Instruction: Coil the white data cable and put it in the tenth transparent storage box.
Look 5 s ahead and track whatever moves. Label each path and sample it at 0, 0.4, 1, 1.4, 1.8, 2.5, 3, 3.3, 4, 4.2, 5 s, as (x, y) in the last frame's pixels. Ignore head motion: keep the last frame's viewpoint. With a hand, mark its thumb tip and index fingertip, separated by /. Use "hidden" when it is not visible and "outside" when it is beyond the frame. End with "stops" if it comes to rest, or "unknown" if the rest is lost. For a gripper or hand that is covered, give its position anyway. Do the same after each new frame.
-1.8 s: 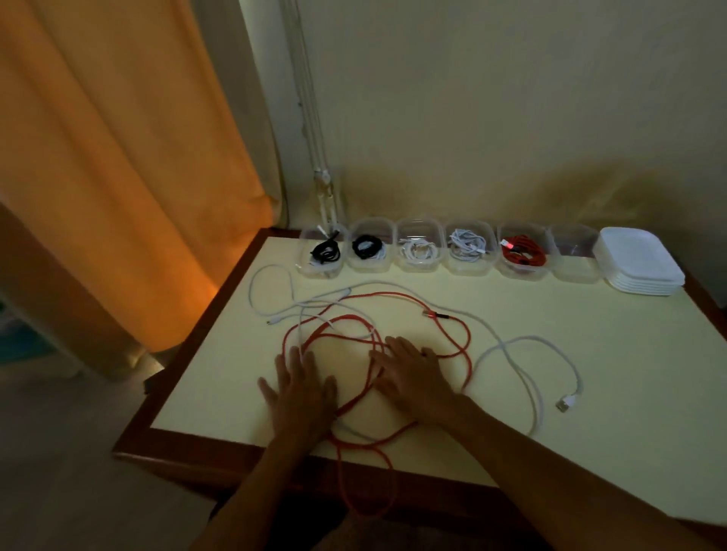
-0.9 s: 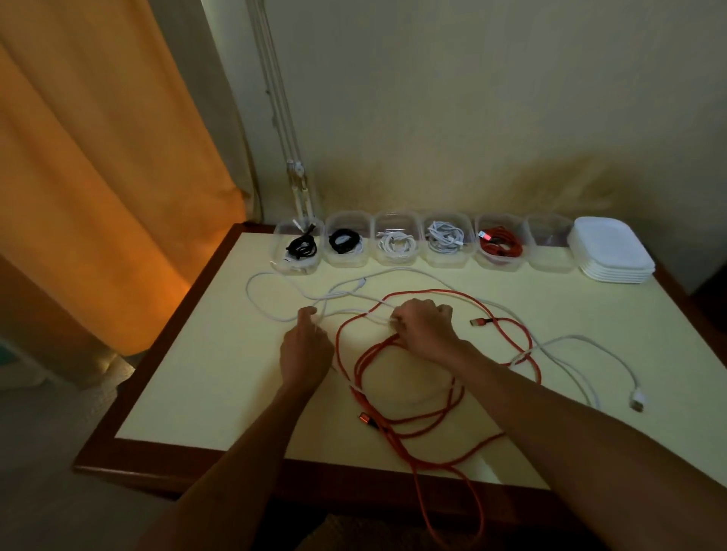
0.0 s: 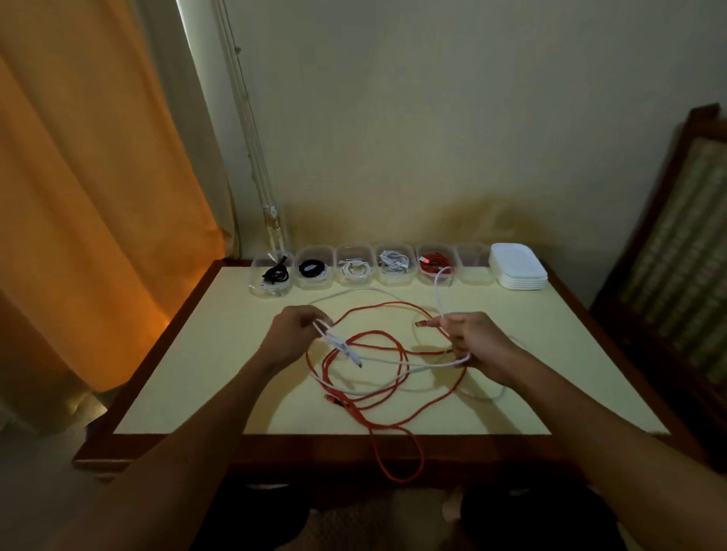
short white data cable: (386, 361) (391, 437) (401, 513) (393, 495) (389, 471) (394, 440) (386, 412) (345, 437) (386, 430) (389, 430) (338, 420)
left hand: (323, 327)/(331, 329) (345, 389)/(334, 389) (374, 441)/(375, 460) (345, 420)/(359, 436) (386, 429)/(395, 454) (394, 439)/(395, 475) (382, 413)/(394, 385) (331, 388)/(333, 380) (380, 428)/(404, 432) (381, 429)/(383, 450) (328, 386)/(340, 382)
right hand: (444, 323)/(429, 327) (463, 437)/(463, 442) (388, 451)/(394, 473) (474, 416)/(460, 410) (431, 395)/(421, 415) (397, 440)/(396, 440) (395, 412)/(388, 419) (386, 498)/(371, 483) (398, 404)/(396, 401) (395, 412)/(388, 408) (388, 472)/(370, 464)

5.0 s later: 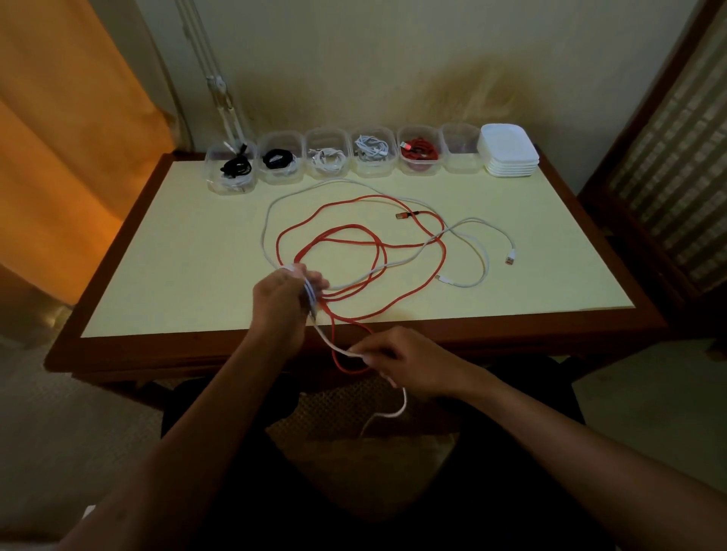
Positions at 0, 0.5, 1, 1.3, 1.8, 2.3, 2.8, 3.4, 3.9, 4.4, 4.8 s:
short white data cable: (314, 309) (360, 319) (368, 316) (338, 283) (355, 301) (363, 341) (375, 339) (379, 339) (372, 340) (362, 334) (351, 332)
left hand: (300, 276)/(312, 272) (367, 324)/(380, 333) (361, 307)/(381, 314) (327, 265)/(339, 247) (357, 301)/(360, 309) (361, 309)/(371, 336) (354, 314)/(357, 332) (361, 313)/(362, 329) (354, 322)/(355, 328) (342, 312)/(348, 330) (326, 316)/(325, 325)
right hand: (365, 352)/(347, 346) (372, 288)/(372, 284) (386, 284)/(380, 286) (374, 355)/(358, 349) (377, 330)/(360, 325) (382, 312)/(372, 323) (388, 307)/(383, 326) (398, 335)/(377, 336) (380, 338)/(381, 299) (360, 335)/(380, 305) (368, 338)/(357, 347)

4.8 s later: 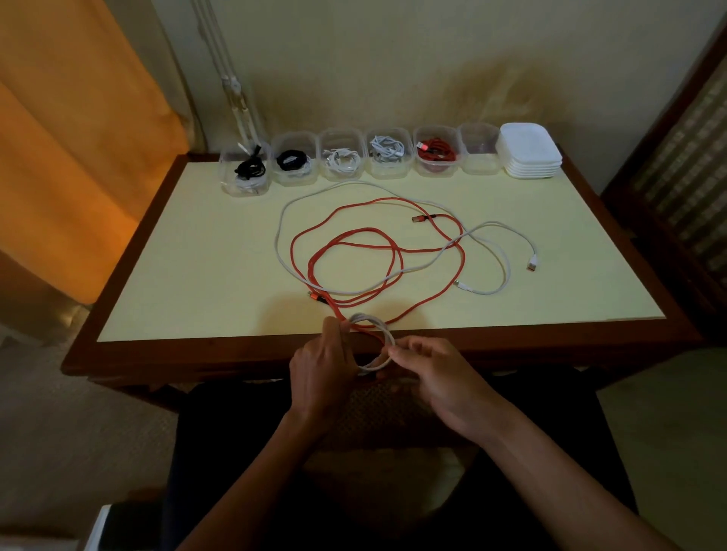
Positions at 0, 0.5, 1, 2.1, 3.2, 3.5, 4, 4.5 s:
short white data cable: (369, 343) (369, 338) (394, 356) (428, 343) (387, 352) (388, 361) (385, 362) (414, 292)
left hand: (344, 325)/(342, 334) (344, 311)/(352, 333) (372, 336)/(381, 347) (411, 348)/(418, 348) (377, 366)/(402, 353) (376, 351)/(391, 363) (373, 345)/(385, 369) (363, 288)/(370, 285)
right hand: (388, 350)/(376, 359) (412, 332)/(407, 341) (420, 336)/(415, 358) (445, 340)/(431, 331) (411, 349)/(407, 333) (404, 353)/(401, 339) (399, 340)/(393, 336) (442, 272)/(437, 271)

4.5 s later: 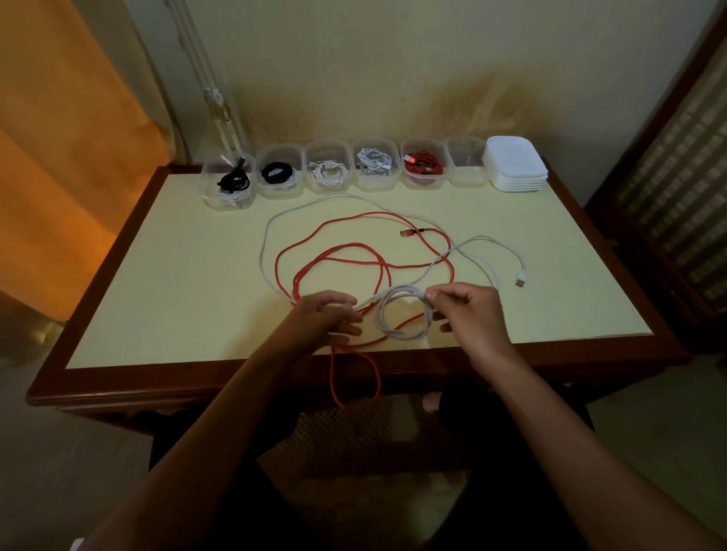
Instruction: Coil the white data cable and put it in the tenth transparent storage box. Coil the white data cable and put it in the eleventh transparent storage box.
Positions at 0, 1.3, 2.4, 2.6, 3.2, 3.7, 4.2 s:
short white data cable: (402, 312) (425, 160) stops
long white data cable: (426, 272) (426, 272) (332, 295) (299, 359) (349, 300) (322, 339) (277, 338)
left hand: (349, 309)/(357, 305) (373, 240)/(364, 233) (263, 270)/(277, 260) (238, 267)/(242, 263) (316, 403)/(329, 408) (272, 298)/(300, 310) (281, 343)/(288, 353)
right hand: (430, 292)/(424, 290) (430, 191)/(425, 192) (384, 302)/(378, 302) (369, 394)/(367, 397) (354, 221)/(342, 237) (298, 331)/(283, 334) (322, 284)/(323, 284)

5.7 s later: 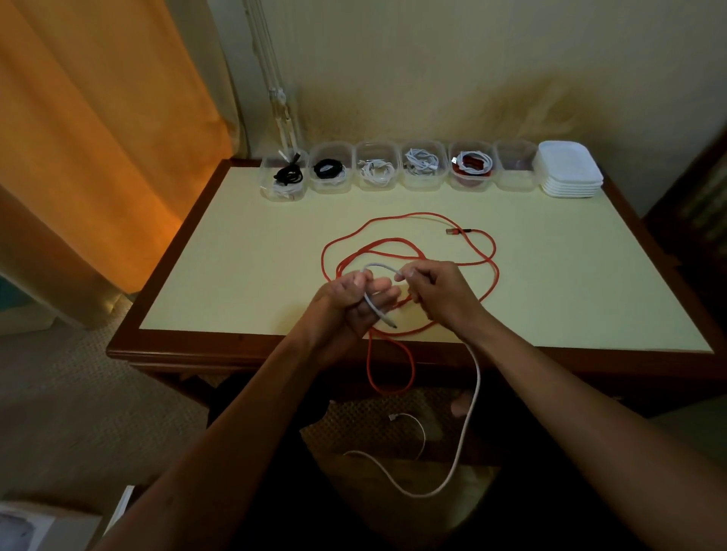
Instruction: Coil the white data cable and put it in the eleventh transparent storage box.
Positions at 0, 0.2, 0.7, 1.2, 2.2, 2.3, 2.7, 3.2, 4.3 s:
long white data cable: (420, 307) (395, 312) (391, 320) (418, 315) (362, 310) (366, 314) (412, 323) (412, 314) (409, 325)
left hand: (370, 280)/(378, 282) (378, 281)/(392, 271) (371, 295)/(375, 292) (410, 310)/(439, 332) (344, 280)/(351, 264) (353, 283)/(369, 279) (401, 315)/(416, 324) (392, 304)/(386, 304) (403, 331)/(407, 345)
right hand: (409, 269)/(396, 282) (391, 294)/(384, 313) (401, 322)/(394, 337) (433, 266)/(418, 266) (410, 373)/(398, 370) (414, 360)/(402, 356) (408, 297)/(432, 298) (412, 301)/(404, 275) (426, 255)/(431, 265)

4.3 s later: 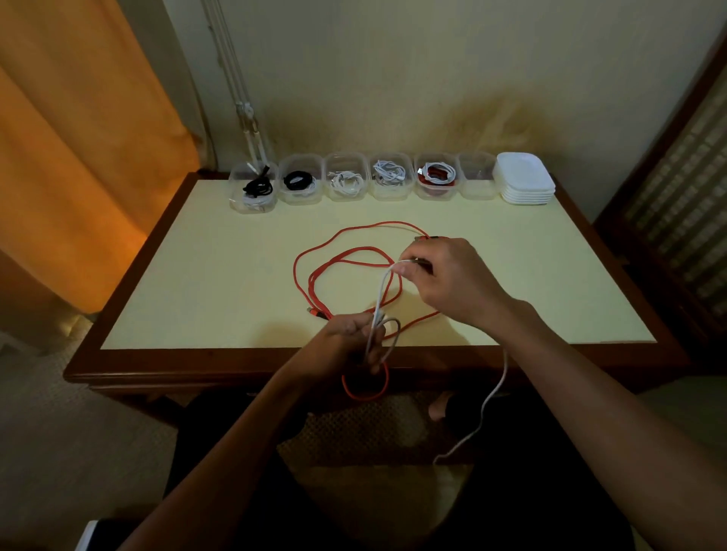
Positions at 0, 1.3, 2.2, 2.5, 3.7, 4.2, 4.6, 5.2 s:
long white data cable: (379, 329) (363, 325) (336, 308) (326, 316) (377, 339) (388, 342) (384, 349) (368, 355)
left hand: (374, 336)/(378, 349) (375, 314)/(373, 336) (328, 269)/(337, 273) (352, 304)/(351, 315) (358, 298)/(366, 316) (369, 298)/(382, 330) (371, 310)/(381, 331) (346, 315)/(362, 336)
right hand: (393, 262)/(398, 271) (383, 319)/(378, 326) (366, 398)/(346, 345) (370, 346)/(355, 339) (378, 297)/(370, 313) (402, 325)/(387, 321) (395, 332)/(382, 322) (403, 325)/(400, 348)

